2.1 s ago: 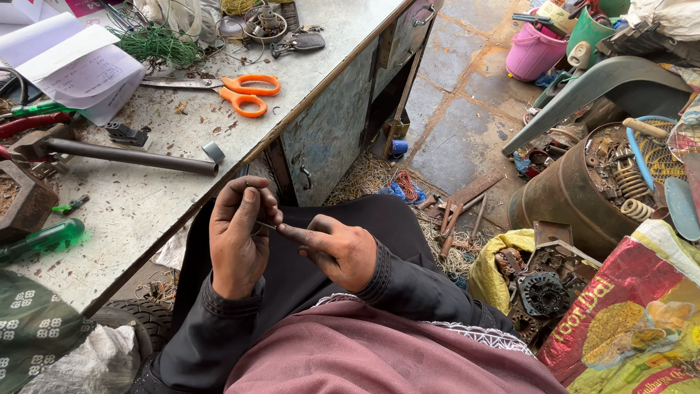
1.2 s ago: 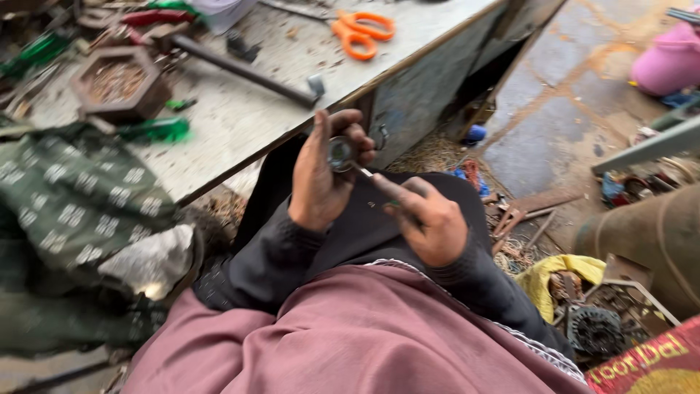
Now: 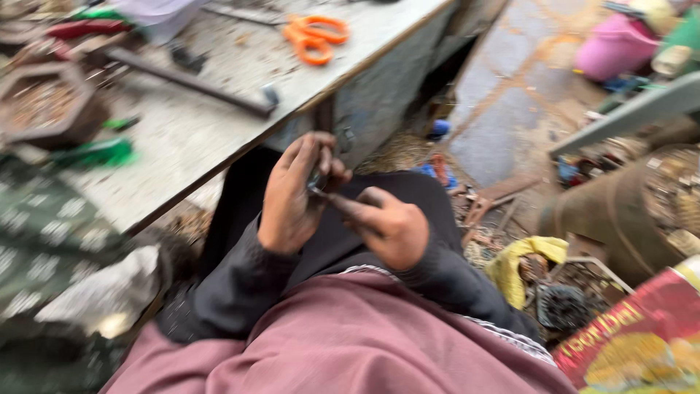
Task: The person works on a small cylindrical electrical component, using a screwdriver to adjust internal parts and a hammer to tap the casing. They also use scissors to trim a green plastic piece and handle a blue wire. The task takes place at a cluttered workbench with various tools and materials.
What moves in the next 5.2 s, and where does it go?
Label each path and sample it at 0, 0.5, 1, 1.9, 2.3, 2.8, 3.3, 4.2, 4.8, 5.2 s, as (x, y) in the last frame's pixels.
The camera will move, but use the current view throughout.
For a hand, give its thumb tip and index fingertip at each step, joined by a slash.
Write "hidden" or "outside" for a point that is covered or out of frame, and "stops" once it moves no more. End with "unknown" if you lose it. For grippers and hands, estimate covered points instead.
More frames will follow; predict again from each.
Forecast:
small screwdriver with green and yellow handle: (343, 212) (349, 212) (359, 198) (373, 183) (362, 189) (406, 166) (374, 197) (378, 182) (343, 204) (336, 211)
round metal casing with green center: (317, 181) (314, 178) (342, 192) (352, 182) (336, 178) (314, 169) (343, 185) (324, 181) (285, 176) (283, 185)
left hand: (304, 139)/(326, 140) (297, 138)/(323, 145) (341, 159)/(366, 162) (339, 177)/(355, 161) (337, 185)/(345, 160) (290, 160)/(326, 142) (344, 196)/(356, 161) (320, 182)/(332, 159) (259, 152)/(303, 145) (264, 165)/(304, 156)
right hand: (357, 219)/(333, 192) (351, 222)/(336, 191) (353, 207)/(356, 185) (358, 187)/(357, 173) (347, 188)/(345, 173) (377, 163)/(386, 151) (343, 199)/(354, 177) (362, 186)/(364, 177) (351, 217)/(326, 183) (342, 225)/(315, 192)

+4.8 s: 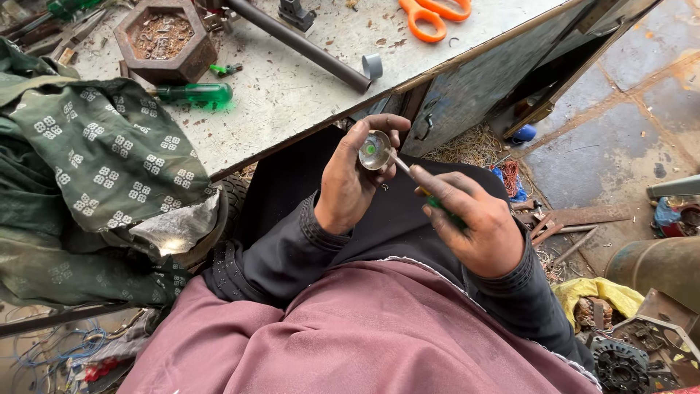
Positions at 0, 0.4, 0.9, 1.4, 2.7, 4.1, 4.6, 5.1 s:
small screwdriver with green and yellow handle: (427, 194) (417, 199) (420, 213) (422, 207) (421, 209) (408, 209) (386, 202) (381, 183)
round metal casing with green center: (374, 151) (372, 160) (385, 175) (375, 170) (377, 165) (371, 160) (354, 169) (351, 138)
left hand: (357, 121)/(401, 123) (361, 135)/(400, 135) (409, 165)/(414, 164) (376, 137)/(407, 150) (385, 149)/(419, 117) (371, 139)/(394, 97) (349, 130)/(356, 100) (318, 115)/(360, 128)
right hand: (430, 209)/(416, 168) (418, 215)/(403, 174) (418, 225)/(400, 191) (419, 223)/(403, 183) (420, 223)/(405, 183) (408, 219)/(394, 182) (399, 219)/(376, 178) (395, 201)/(380, 163)

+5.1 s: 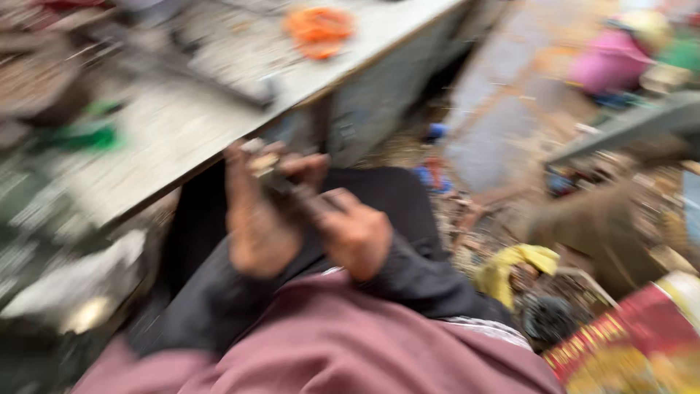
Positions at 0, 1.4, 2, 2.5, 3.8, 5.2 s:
small screwdriver with green and yellow handle: (306, 208) (343, 215) (369, 226) (385, 231) (385, 232) (397, 219)
round metal casing with green center: (266, 169) (297, 179) (336, 189) (357, 185) (360, 189) (349, 175)
left hand: (224, 151)/(274, 158) (322, 174)/(324, 170) (365, 194)/(365, 185) (369, 183)/(374, 182) (382, 193)/(381, 183) (381, 178)/(379, 173)
right hand: (324, 222)/(299, 188) (349, 228)/(331, 201) (380, 235)/(356, 216) (396, 238)/(378, 212) (392, 240)/(374, 215) (379, 237)/(380, 203)

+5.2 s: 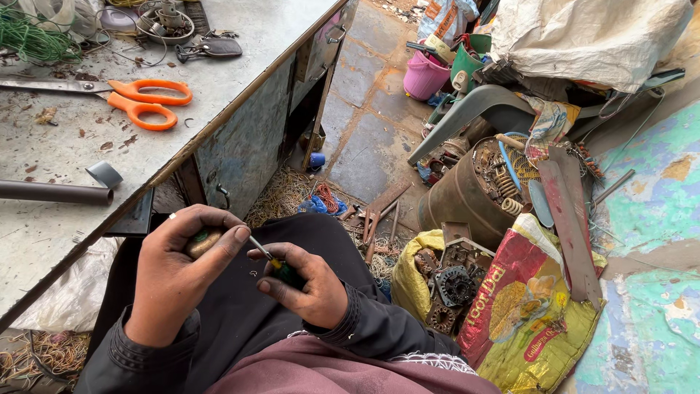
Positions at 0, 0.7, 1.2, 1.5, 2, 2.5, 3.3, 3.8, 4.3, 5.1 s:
small screwdriver with green and yellow handle: (275, 264) (272, 262) (274, 265) (269, 269) (264, 263) (259, 262) (254, 265) (241, 270) (245, 270) (231, 267)
round metal casing with green center: (203, 242) (197, 243) (204, 245) (193, 235) (220, 227) (224, 227) (207, 228) (192, 237) (204, 230) (183, 229)
left hand: (240, 233)/(237, 228) (234, 233)/(232, 233) (240, 238)/(238, 241) (178, 204)/(211, 212) (200, 210)/(213, 200) (197, 203)/(229, 202) (173, 201)/(220, 207) (169, 204)/(209, 206) (178, 202)/(207, 195) (152, 215)/(193, 205)
right hand: (262, 289)/(253, 255) (278, 280)/(259, 244) (280, 279)/(259, 247) (270, 286)/(253, 253) (264, 280)/(251, 242) (260, 279)/(248, 241) (254, 283)/(240, 243) (249, 284)/(235, 250) (252, 282)/(235, 247) (230, 283)/(213, 247)

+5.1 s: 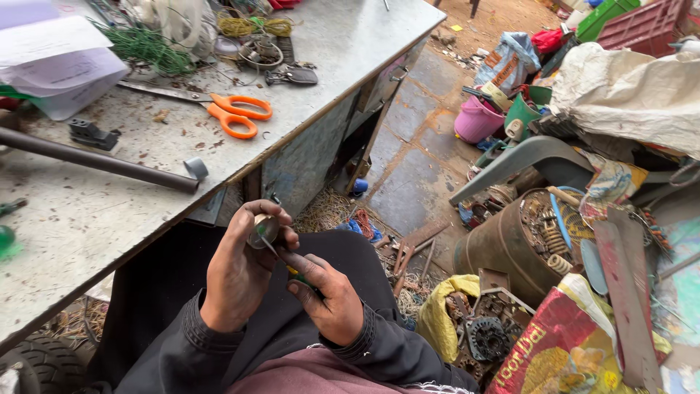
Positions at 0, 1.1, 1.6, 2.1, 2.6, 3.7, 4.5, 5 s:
small screwdriver with green and yellow handle: (293, 273) (194, 255) (150, 277) (142, 254) (138, 257) (155, 263) (126, 312) (121, 315)
round metal casing with green center: (262, 231) outside outside (25, 251) (21, 249) outside (51, 305) (36, 299)
left hand: (242, 215)/(274, 211) (30, 253)/outside outside (22, 278)/(22, 251) (33, 272)/(21, 223) outside (10, 307)/(71, 282) outside/(50, 276)
right hand: (290, 288)/(282, 252) (196, 283)/(187, 228) (164, 292)/(149, 267) (155, 274)/(139, 247) (150, 275)/(143, 247) (165, 287)/(150, 260) (141, 332)/(98, 297) (139, 335)/(93, 299)

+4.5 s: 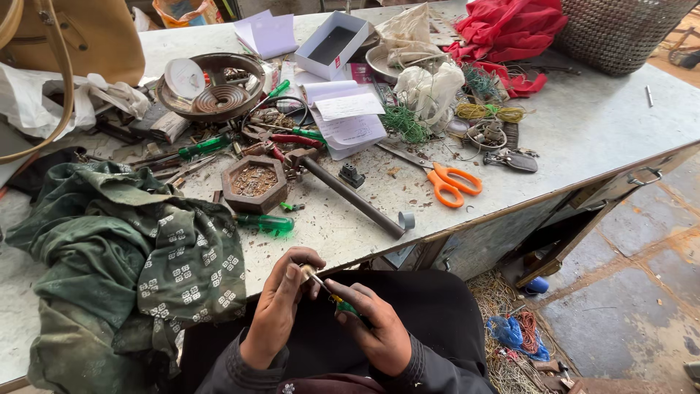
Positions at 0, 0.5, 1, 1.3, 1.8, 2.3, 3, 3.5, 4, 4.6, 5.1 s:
small screwdriver with green and yellow handle: (337, 299) (334, 300) (334, 300) (332, 299) (332, 299) (331, 302) (323, 301) (321, 296) (317, 295) (322, 299) (320, 310)
round metal casing with green center: (306, 274) (302, 266) (299, 264) (300, 269) (300, 270) (296, 268) (286, 274) (279, 267) (278, 267) (282, 266) (276, 267)
left hand: (292, 266)/(318, 264) (286, 263)/(311, 255) (293, 262)/(309, 251) (294, 262)/(309, 258) (299, 262)/(309, 258) (281, 260)/(303, 260) (261, 249)/(291, 257) (253, 245)/(278, 239) (249, 246)/(276, 242) (277, 256)/(264, 216) (286, 268)/(272, 213)
right hand: (339, 318)/(328, 280) (337, 319)/(325, 281) (336, 319)/(324, 281) (335, 318)/(322, 282) (335, 317)/(323, 281) (333, 320)/(320, 284) (327, 319)/(310, 284) (326, 312)/(308, 280) (325, 311)/(303, 283) (332, 314)/(313, 284) (328, 318)/(308, 294)

